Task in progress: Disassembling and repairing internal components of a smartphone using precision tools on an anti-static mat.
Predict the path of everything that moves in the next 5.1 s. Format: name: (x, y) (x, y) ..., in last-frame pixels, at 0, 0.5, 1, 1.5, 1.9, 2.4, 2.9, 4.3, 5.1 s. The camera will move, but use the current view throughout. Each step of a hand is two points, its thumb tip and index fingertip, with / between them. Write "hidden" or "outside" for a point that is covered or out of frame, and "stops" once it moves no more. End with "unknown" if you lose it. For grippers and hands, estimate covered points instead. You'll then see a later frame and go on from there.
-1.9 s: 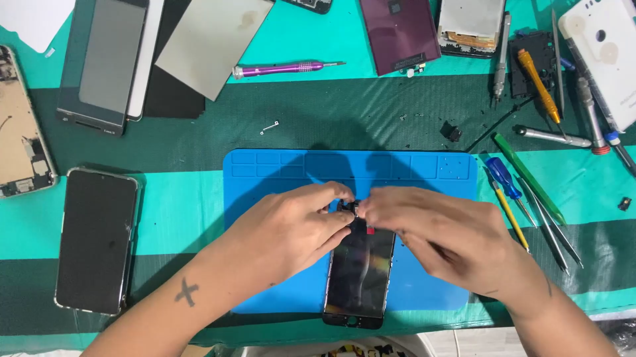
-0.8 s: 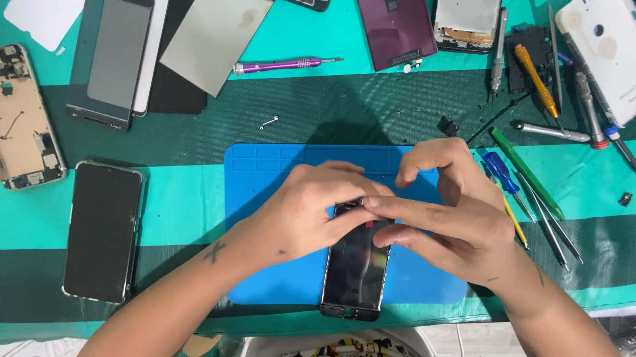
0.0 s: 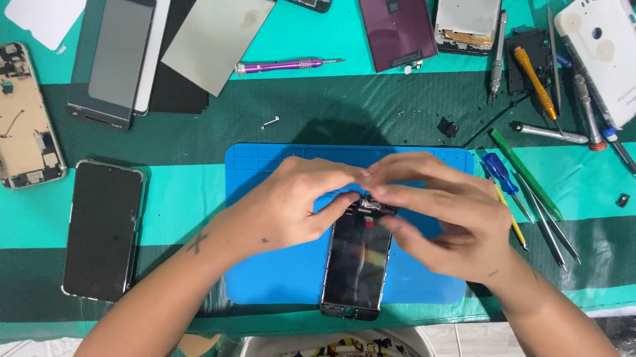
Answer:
black precision screwdriver: hidden (422, 192) (580, 145) (556, 138) (426, 196) (411, 199) (408, 199) (389, 200) (393, 202)
left hand: (354, 201)/(373, 185) (371, 211)/(381, 199) (413, 177)/(417, 164) (410, 151)/(418, 145) (395, 204)/(405, 191) (388, 205)/(390, 209) (388, 205)/(399, 205) (382, 206)/(396, 208) (382, 204)/(406, 201)
right hand: (383, 219)/(376, 195) (418, 200)/(435, 174) (582, 149)/outside (559, 140)/(629, 102) (425, 207)/(446, 185) (411, 214)/(430, 193) (412, 216)/(425, 197) (405, 217)/(401, 212) (420, 209)/(403, 194)

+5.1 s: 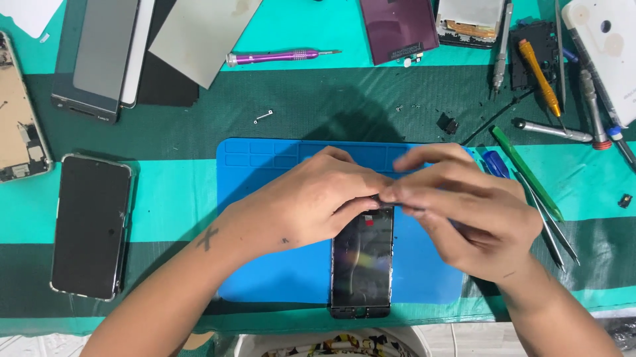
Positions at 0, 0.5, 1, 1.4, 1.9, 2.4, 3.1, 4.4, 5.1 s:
black precision screwdriver: (388, 203) (386, 201) (398, 204) (407, 205) (458, 192) (404, 199) (410, 196) (536, 164) (421, 203)
left hand: (377, 204)/(403, 201) (398, 215)/(391, 192) (387, 197)/(410, 186) (360, 185)/(378, 190) (391, 216)/(393, 207) (368, 206)/(379, 200) (368, 206)/(379, 203) (415, 155)/(418, 156) (391, 213)/(391, 207)
right hand: (415, 211)/(398, 195) (387, 234)/(389, 208) (420, 206)/(394, 198) (425, 208)/(416, 198) (468, 196)/(485, 169) (414, 203)/(414, 191) (416, 197)/(417, 183) (543, 158)/(589, 135) (428, 200)/(427, 190)

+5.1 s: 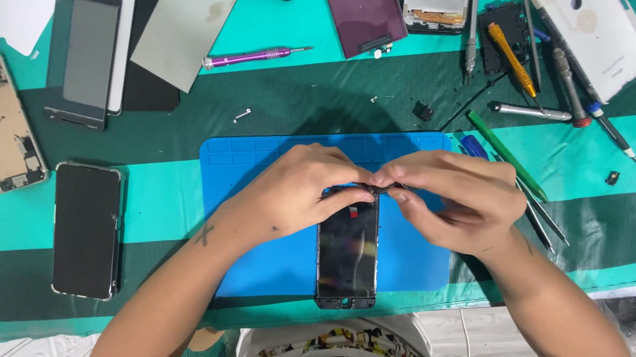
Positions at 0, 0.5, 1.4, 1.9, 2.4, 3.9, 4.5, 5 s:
black precision screwdriver: (388, 187) (372, 195) (367, 191) (370, 193) (378, 198) (374, 198) (392, 190) (456, 158)
left hand: (368, 202)/(369, 196) (366, 199)/(378, 195) (361, 198)/(375, 194) (357, 198)/(370, 194) (356, 196)/(370, 192) (383, 211)/(378, 191) (360, 194)/(381, 186) (384, 171)/(392, 163)
right hand: (395, 184)/(392, 174) (389, 200)/(384, 193) (382, 212)/(377, 204) (385, 208)/(383, 195) (374, 225)/(376, 206) (387, 223)/(374, 217) (415, 190)/(411, 179) (494, 153)/(515, 132)

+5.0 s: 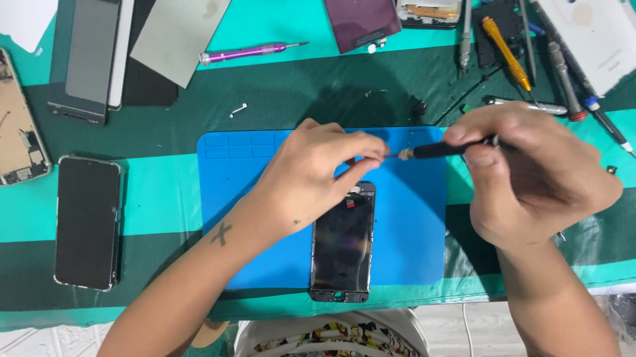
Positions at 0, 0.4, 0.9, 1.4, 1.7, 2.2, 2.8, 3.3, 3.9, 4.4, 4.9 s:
black precision screwdriver: (444, 149) (490, 123) (484, 122) (464, 129) (464, 140) (430, 167) (463, 146) (411, 165) (413, 148) (384, 204) (377, 202)
small silver metal bracket: (355, 189) (355, 189) (355, 189) (355, 188) (353, 186) (344, 161) (348, 151) (375, 159) (399, 138) (394, 136) (394, 136)
left hand: (377, 164)/(385, 156) (396, 147)/(408, 144) (356, 178)/(361, 175) (349, 185)/(341, 184) (349, 194)/(348, 187) (338, 168)/(348, 160) (340, 152)/(349, 152) (367, 169)/(368, 160) (341, 212)/(340, 178) (334, 186)/(330, 189) (332, 180)/(329, 182)
right hand: (481, 143)/(500, 121) (517, 111)/(540, 92) (512, 110)/(528, 96) (492, 118)/(500, 107) (490, 126)/(493, 113) (460, 151)/(445, 142) (437, 134)/(435, 112) (382, 168)/(378, 152) (410, 150)/(404, 133) (365, 211)/(368, 188) (358, 207)/(366, 188)

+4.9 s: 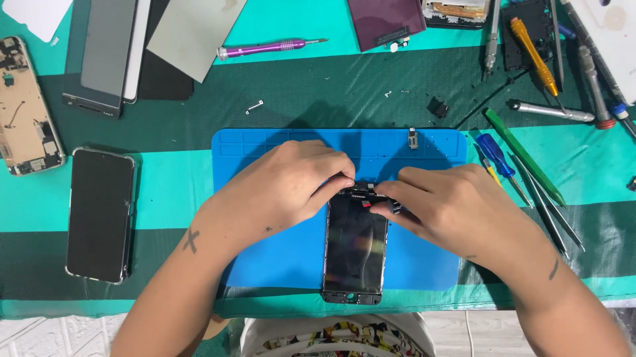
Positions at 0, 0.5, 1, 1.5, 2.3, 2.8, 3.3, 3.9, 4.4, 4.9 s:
black phone screen assembly: (355, 244) (355, 243) (355, 244) (354, 245) (367, 251) (402, 256) (413, 261) (419, 261) (417, 262) (392, 236)
black precision screwdriver: (395, 206) (388, 217) (384, 208) (378, 205) (470, 318) outside (492, 341) (484, 302) (481, 299) (479, 283)
left hand: (350, 183)/(347, 185) (350, 175)/(345, 179) (347, 176)/(341, 181) (333, 186)/(329, 185) (366, 223)/(375, 201) (378, 273)/(383, 244) (378, 287)/(385, 264) (382, 298)/(382, 282) (379, 304)/(386, 283) (357, 246)/(364, 218)
right hand: (375, 211)/(383, 192) (383, 210)/(375, 202) (380, 210)/(382, 200) (372, 202)/(366, 177) (414, 232)/(406, 210) (409, 275)/(444, 264) (415, 273)/(448, 257) (417, 274)/(448, 255) (414, 276)/(452, 252) (424, 263)/(420, 235)

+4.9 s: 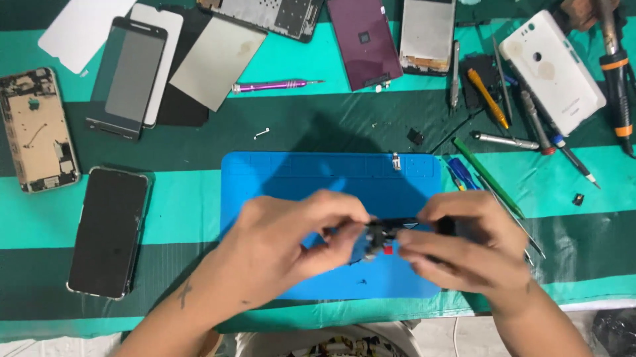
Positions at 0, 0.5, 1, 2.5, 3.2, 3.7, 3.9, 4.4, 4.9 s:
black phone screen assembly: (383, 236) (319, 243) (354, 229) (271, 229) (354, 258) (358, 268) (358, 268) (355, 265) (348, 267)
black precision screwdriver: (445, 233) (389, 241) (405, 256) stops
yellow craft knife: (460, 184) (460, 184) (460, 184) (454, 249) (434, 232) (429, 249) (432, 247) (501, 284) (423, 297)
left hand: (356, 240)/(362, 215) (333, 184)/(347, 187) (356, 233)/(365, 223) (358, 222)/(344, 226) (375, 251)/(360, 252) (371, 260)/(344, 242) (372, 258)/(349, 246) (372, 250)/(369, 240) (379, 278)/(370, 271)
right hand: (410, 257)/(405, 233) (393, 253)/(371, 237) (497, 222)/(499, 205) (453, 280)/(445, 227) (386, 267)/(420, 237) (378, 280)/(415, 251) (381, 274)/(418, 250) (500, 286)/(474, 271) (422, 322)/(434, 314)

